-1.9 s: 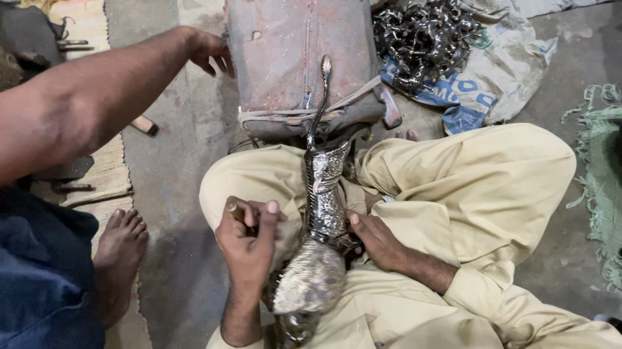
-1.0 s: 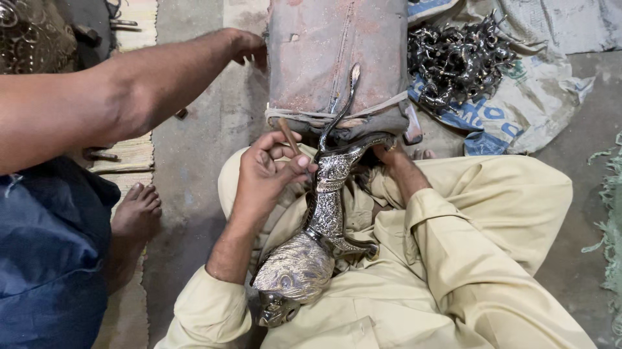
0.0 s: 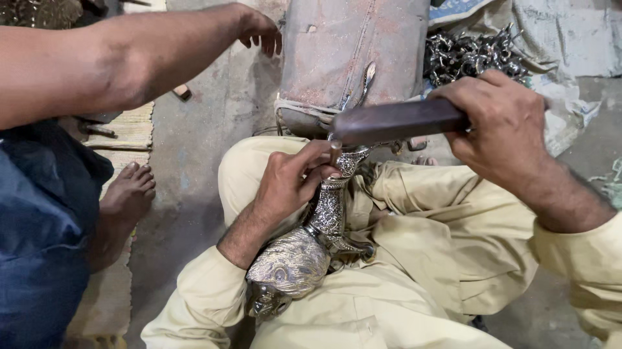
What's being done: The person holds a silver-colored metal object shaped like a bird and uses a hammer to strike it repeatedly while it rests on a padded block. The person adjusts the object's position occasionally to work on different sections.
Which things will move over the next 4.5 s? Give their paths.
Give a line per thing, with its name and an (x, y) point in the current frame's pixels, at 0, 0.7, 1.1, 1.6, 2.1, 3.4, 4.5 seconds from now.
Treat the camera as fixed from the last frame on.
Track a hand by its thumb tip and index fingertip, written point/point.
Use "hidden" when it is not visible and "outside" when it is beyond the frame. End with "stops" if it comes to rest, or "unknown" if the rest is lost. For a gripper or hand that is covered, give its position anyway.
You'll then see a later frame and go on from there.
small brown-handled chisel: (334, 155) (339, 155) (338, 157) (299, 159) (319, 193) (310, 190) (309, 185)
dark wooden striking stick: (437, 114) (460, 114) (449, 116) (440, 136) (404, 162) (393, 134) (400, 106)
left hand: (331, 167)/(331, 144) (336, 169)/(337, 147) (334, 171)/(335, 146) (308, 179)/(305, 157) (317, 211)/(323, 180) (310, 207)/(310, 177) (311, 202)/(308, 177)
right hand: (446, 117)/(438, 101) (457, 120)/(455, 97) (463, 126)/(457, 104) (434, 170)/(432, 141) (405, 190)/(395, 158) (402, 154)/(398, 131) (380, 139)/(386, 120)

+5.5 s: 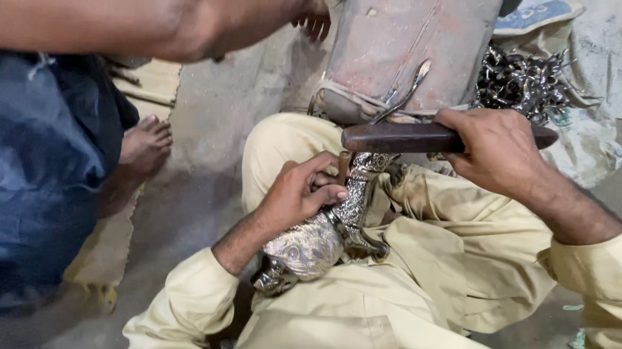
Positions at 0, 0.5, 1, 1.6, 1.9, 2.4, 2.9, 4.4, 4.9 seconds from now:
small brown-handled chisel: (342, 172) (347, 173) (350, 170) (347, 172) (349, 177) (326, 164) (352, 187) (344, 181) (341, 179)
dark wooden striking stick: (447, 138) (431, 138) (442, 144) (445, 145) (441, 145) (440, 174) (432, 181) (450, 170) (422, 183)
left hand: (342, 188)/(343, 165) (345, 190)/(345, 163) (343, 189)/(349, 165) (346, 193)/(351, 168) (344, 191)/(350, 163) (333, 181)/(332, 158) (350, 204)/(354, 173) (344, 196)/(345, 166) (337, 201)/(345, 175)
right hand: (449, 147)/(440, 120) (433, 158)/(434, 133) (446, 158)/(442, 136) (443, 160)/(445, 136) (447, 154)/(455, 134) (432, 199)/(427, 175) (423, 198)/(435, 186) (449, 182)/(443, 154) (418, 215)/(418, 199)

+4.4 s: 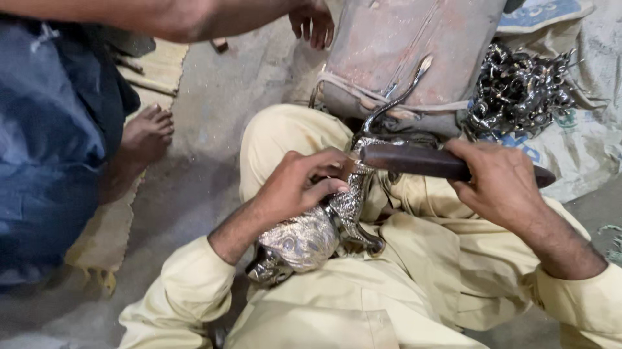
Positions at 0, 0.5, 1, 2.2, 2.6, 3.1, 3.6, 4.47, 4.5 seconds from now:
small brown-handled chisel: (347, 171) (344, 169) (350, 184) (347, 169) (355, 179) (356, 184) (357, 178) (356, 183) (356, 183)
dark wooden striking stick: (455, 166) (425, 178) (473, 155) (456, 167) (460, 160) (471, 156) (455, 159) (466, 163) (472, 161)
left hand: (345, 186)/(348, 155) (338, 191)/(348, 165) (340, 194)/(359, 169) (342, 188)/(355, 163) (342, 195)/(360, 169) (343, 196)/(359, 166) (345, 200)/(359, 174) stops
right hand: (453, 178)/(449, 149) (419, 210)/(420, 194) (440, 168)/(450, 154) (460, 180)/(466, 157) (454, 171)/(461, 154) (454, 167)/(465, 148) (458, 173)/(465, 150) (469, 173)/(474, 153) (471, 175)/(474, 154)

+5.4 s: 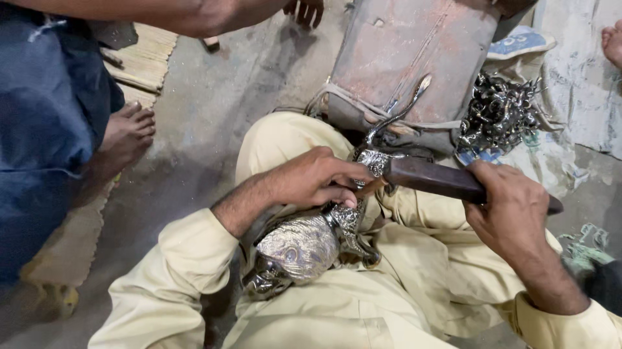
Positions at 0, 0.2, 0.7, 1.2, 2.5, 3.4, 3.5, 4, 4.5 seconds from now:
engraved silver lion figurine: (342, 214) (342, 214) (342, 214) (342, 214) (342, 214) (341, 219) (344, 220) (420, 256) (434, 228)
small brown-handled chisel: (367, 188) (368, 188) (367, 182) (366, 191) (346, 161) (250, 190) (258, 196) (327, 324) (410, 347)
dark wooden striking stick: (470, 186) (511, 161) (442, 186) (457, 186) (470, 181) (388, 227) stops
left hand: (355, 209)/(373, 185) (354, 210)/(373, 182) (354, 200)/(371, 172) (354, 205)/(372, 182) (339, 180)/(349, 152) (258, 199)/(255, 176) (268, 208)/(265, 183) outside/(345, 324) outside/(424, 338)
right hand: (465, 195)/(473, 175) (463, 191)/(468, 176) (431, 211)/(435, 193) (462, 194)/(464, 173) (452, 202)/(463, 185) (325, 265)/(335, 243) (325, 263)/(335, 241) (346, 266)/(353, 253) (340, 242)/(353, 204)

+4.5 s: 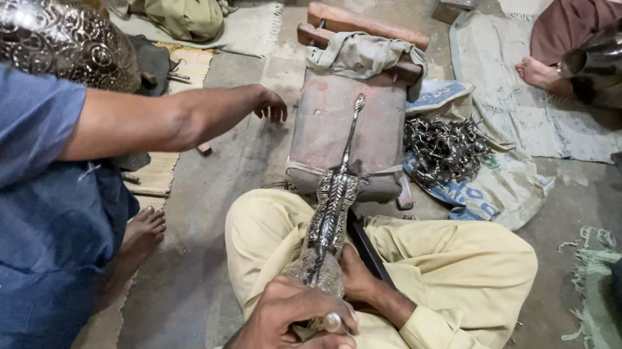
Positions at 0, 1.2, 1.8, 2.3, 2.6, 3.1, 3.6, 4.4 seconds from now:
small brown-handled chisel: (330, 325) (269, 258) (266, 202) (318, 171) (342, 172) (346, 175) (348, 174) (350, 179)
dark wooden striking stick: (367, 252) (367, 252) (367, 252) (371, 247) (415, 257) (435, 184) (418, 161) (431, 161)
left hand: (344, 337)/(342, 318) (280, 270)/(272, 247) (272, 207)/(270, 195) (321, 186)/(323, 168) (339, 183)/(345, 167) (343, 186)/(347, 164) (347, 185)/(348, 165) (345, 187)/(351, 167)
right hand: (312, 277)/(317, 243) (321, 290)/(329, 268) (328, 274)/(333, 272) (366, 253)/(381, 234) (403, 238)/(398, 236) (425, 207)/(425, 197) (427, 170)/(424, 151) (429, 170)/(439, 156)

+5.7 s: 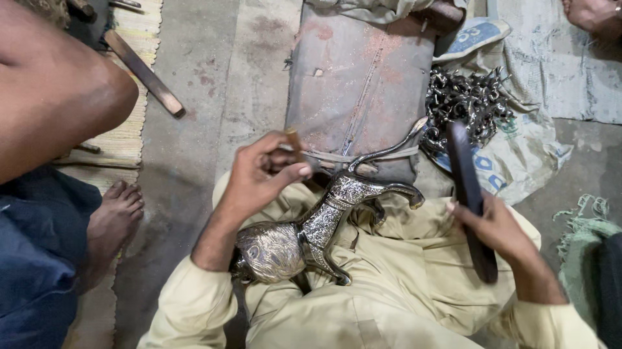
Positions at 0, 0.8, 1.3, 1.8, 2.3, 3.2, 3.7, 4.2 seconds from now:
engraved silver lion figurine: (321, 223) (319, 220) (342, 236) (394, 272) (401, 256) (347, 311) (330, 280) (326, 272)
small brown-handled chisel: (296, 150) (205, 211) (204, 262) hidden hidden hidden (300, 325) (289, 215)
dark wooden striking stick: (471, 202) (423, 234) (391, 256) (391, 256) (391, 256) (391, 256) (391, 256) (368, 239)
left hand: (304, 170)/(301, 148) (211, 213)/(205, 202) (217, 274)/(205, 247) (285, 306)/(263, 271) (338, 54)/(311, 14) outside (314, 332)/(307, 313) (303, 226)/(293, 202)
right hand: (447, 209)/(457, 211) (323, 238)/(324, 218) (355, 240)/(335, 213) (399, 263)/(349, 235) (391, 226)/(346, 212) (333, 270)/(300, 279) (332, 258)/(308, 248) (359, 244)/(366, 221)

